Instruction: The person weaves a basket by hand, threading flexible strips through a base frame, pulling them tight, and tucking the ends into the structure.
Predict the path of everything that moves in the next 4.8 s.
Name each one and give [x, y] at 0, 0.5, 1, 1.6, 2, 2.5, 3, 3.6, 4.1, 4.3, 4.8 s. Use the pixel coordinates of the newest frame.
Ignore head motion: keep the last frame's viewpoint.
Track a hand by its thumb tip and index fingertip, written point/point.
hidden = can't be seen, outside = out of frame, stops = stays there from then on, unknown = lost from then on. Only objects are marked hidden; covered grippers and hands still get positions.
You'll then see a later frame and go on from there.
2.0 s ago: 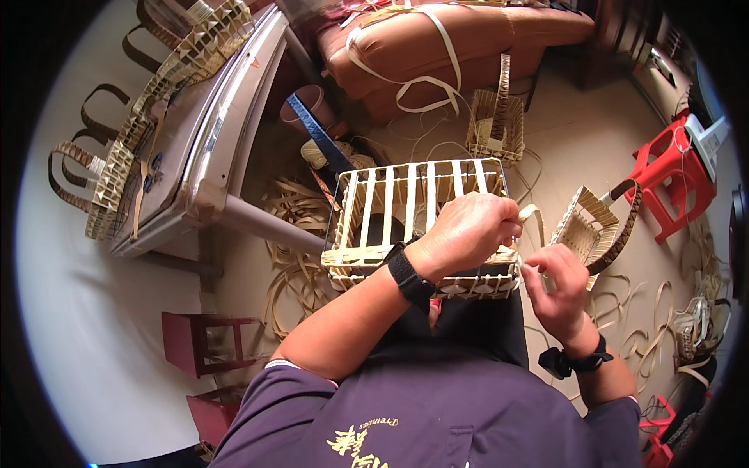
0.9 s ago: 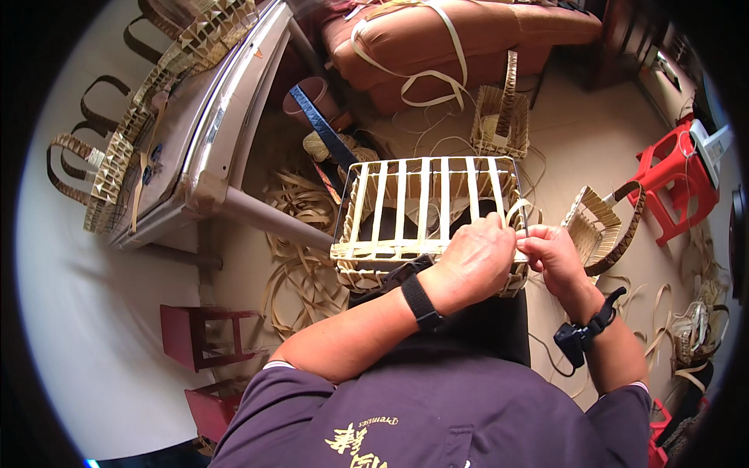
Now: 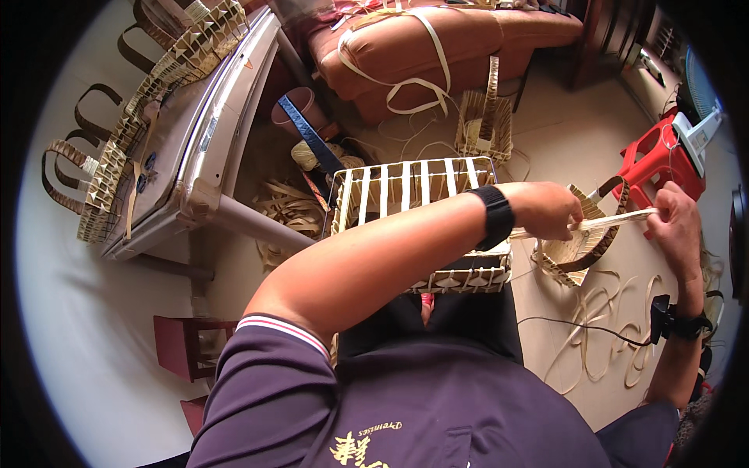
unfinished wire-frame basket: [421, 228] [421, 228] [421, 228] [437, 223] [430, 223] [423, 219] stops
long pale weaving strip: [611, 219] [618, 255] [537, 163] [517, 217] [504, 217] [490, 207] [490, 212] [489, 206] [461, 215] [465, 216] [468, 215]
left hand: [576, 250]/[582, 236] [569, 228]/[563, 231] [501, 196]/[502, 215] [506, 212]/[503, 230] [498, 209]/[496, 227] [488, 191]/[490, 202] [494, 214]/[489, 171] [488, 211]/[477, 163] [438, 216]/[429, 173] [451, 226]/[442, 171] [445, 206]/[441, 193]
right hand: [666, 212]/[676, 217] [706, 231]/[715, 235] [672, 209]/[675, 188] [545, 247]/[539, 239] [531, 226]/[536, 243] [511, 223]/[517, 243] [500, 232]/[509, 253] [496, 228]/[504, 250] [500, 230]/[511, 251] [504, 225]/[512, 248] [507, 228]/[517, 249]

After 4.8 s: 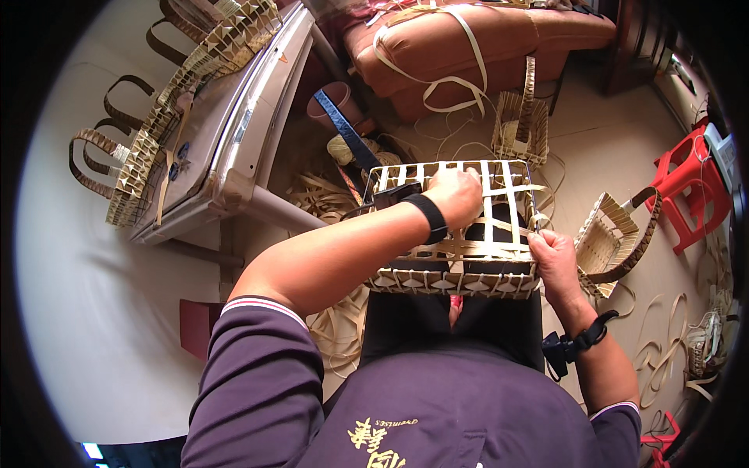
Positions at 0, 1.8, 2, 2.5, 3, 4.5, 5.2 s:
unfinished wire-frame basket: [452, 228] [455, 229] [456, 229] [461, 228] [469, 226] [481, 228] [462, 228]
long pale weaving strip: [499, 223] [492, 219] [488, 218] [460, 218] [465, 217] [400, 232] [345, 253]
left hand: [476, 213]/[473, 199] [447, 212]/[449, 170] [448, 209]/[457, 160] [417, 217]/[414, 198] [434, 226]/[432, 176] [375, 227]/[376, 214] [264, 279]/[270, 281]
right hand: [537, 238]/[546, 261] [550, 237]/[560, 260] [551, 237]/[565, 260] [562, 235]/[569, 255] [577, 229]/[579, 245] [602, 243]/[599, 255] [580, 244]/[578, 261]

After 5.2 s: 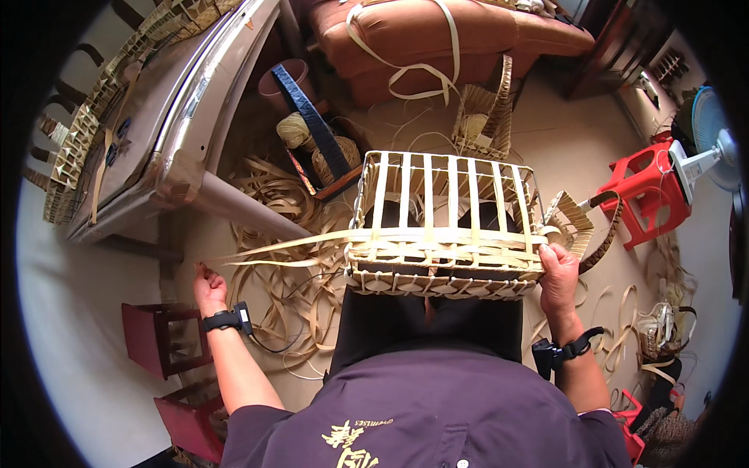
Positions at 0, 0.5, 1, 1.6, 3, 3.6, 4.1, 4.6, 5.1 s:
long pale weaving strip: [298, 243] [383, 231] [309, 237] [367, 238] [339, 242] [316, 235] [285, 252] [361, 237] [278, 272]
left hand: [214, 270]/[219, 273] [381, 236]/[376, 233] [250, 257]/[246, 266] [354, 237]/[353, 232] [282, 261]/[279, 260] [274, 252]/[269, 260] [244, 283]/[233, 282] [351, 248]/[342, 262] [191, 316]/[184, 322]
right hand: [552, 246]/[550, 262] [564, 247]/[562, 262] stops

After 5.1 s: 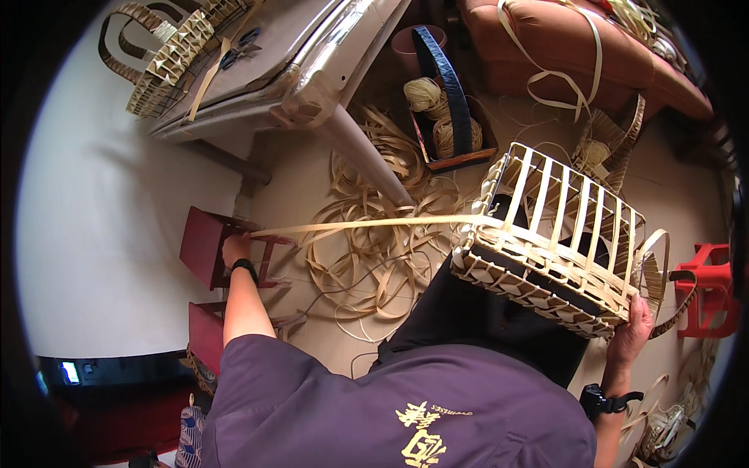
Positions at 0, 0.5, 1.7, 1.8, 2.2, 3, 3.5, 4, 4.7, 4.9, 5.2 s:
long pale weaving strip: [363, 223] [479, 217] [443, 202] [436, 199] [389, 207] [390, 214] [472, 220] [463, 223] [487, 226] [493, 223] [504, 226]
left hand: [261, 242]/[251, 246] [481, 215]/[471, 228] [420, 205]/[412, 218] [393, 200]/[386, 211] [288, 228]/[276, 229] [326, 205]/[316, 199] [471, 225]/[458, 235] [464, 229]/[457, 240] [488, 233]/[490, 245] [499, 228]/[500, 239] [510, 230]/[511, 240]
right hand: [646, 301]/[634, 301] [653, 300]/[640, 293] [653, 302]/[640, 296] [652, 304]/[639, 298] [647, 297]/[635, 300] [646, 299]/[635, 303] [637, 305]/[629, 323] [638, 299]/[636, 323] [658, 268]/[657, 253] [585, 230]/[573, 223] [537, 221]/[521, 225]

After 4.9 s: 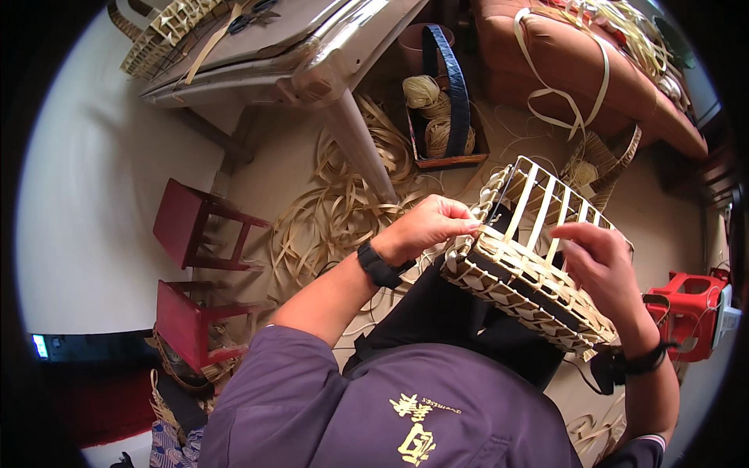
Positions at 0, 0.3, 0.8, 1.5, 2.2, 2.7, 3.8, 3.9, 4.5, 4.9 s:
long pale weaving strip: [482, 229] [493, 234] [498, 239] [490, 238] [496, 235] [492, 232] [501, 193] [512, 176] [497, 150] [459, 152]
left hand: [487, 235]/[486, 246] [498, 239]/[497, 248] [499, 250]/[489, 254] [491, 257]/[490, 245] [503, 244]/[499, 255] [497, 245]/[495, 253] [492, 224]/[488, 224] [492, 222]/[503, 225] [468, 230]/[480, 230] [468, 236]/[475, 228]
right hand: [574, 249]/[562, 241] [526, 234]/[509, 235] [520, 234]/[501, 235] [511, 235]/[519, 250] [514, 237]/[517, 253] [520, 240]/[518, 253] [517, 169]/[528, 191] [515, 133]/[526, 157] [546, 134]/[542, 110] [516, 226]/[500, 221]

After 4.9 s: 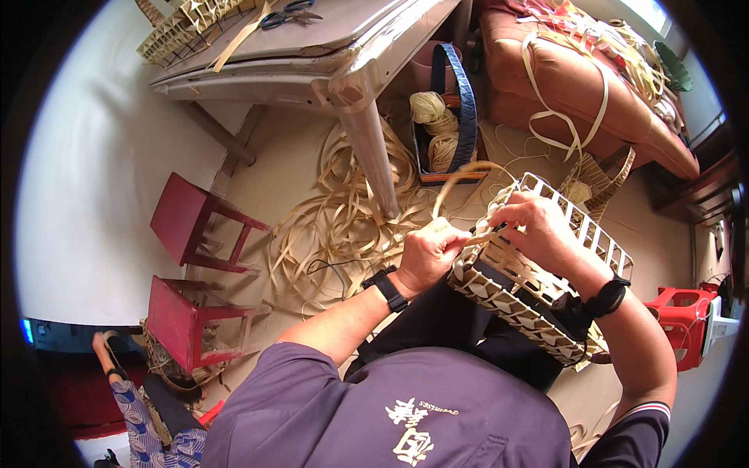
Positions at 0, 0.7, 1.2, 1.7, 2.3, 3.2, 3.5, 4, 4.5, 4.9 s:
long pale weaving strip: [468, 168] [475, 165] [478, 165] [476, 160] [496, 163] [476, 207] [471, 223] [569, 242] [557, 239] [531, 236]
left hand: [471, 250]/[479, 243] [487, 253]/[490, 249] [507, 247]/[486, 261] [500, 250]/[508, 253] [503, 222]/[502, 217] [437, 172]/[445, 163] [455, 216]/[455, 188] [514, 236]/[514, 238] [436, 108]/[463, 101] [405, 193]/[416, 191]
right hand: [519, 242]/[504, 237] [515, 242]/[504, 241] [517, 248]/[513, 247] [514, 240]/[512, 243] [511, 242]/[521, 256] [583, 247]/[573, 254] [582, 248]/[580, 264] [636, 256]/[637, 278] [645, 257]/[645, 275] [648, 253]/[654, 276]

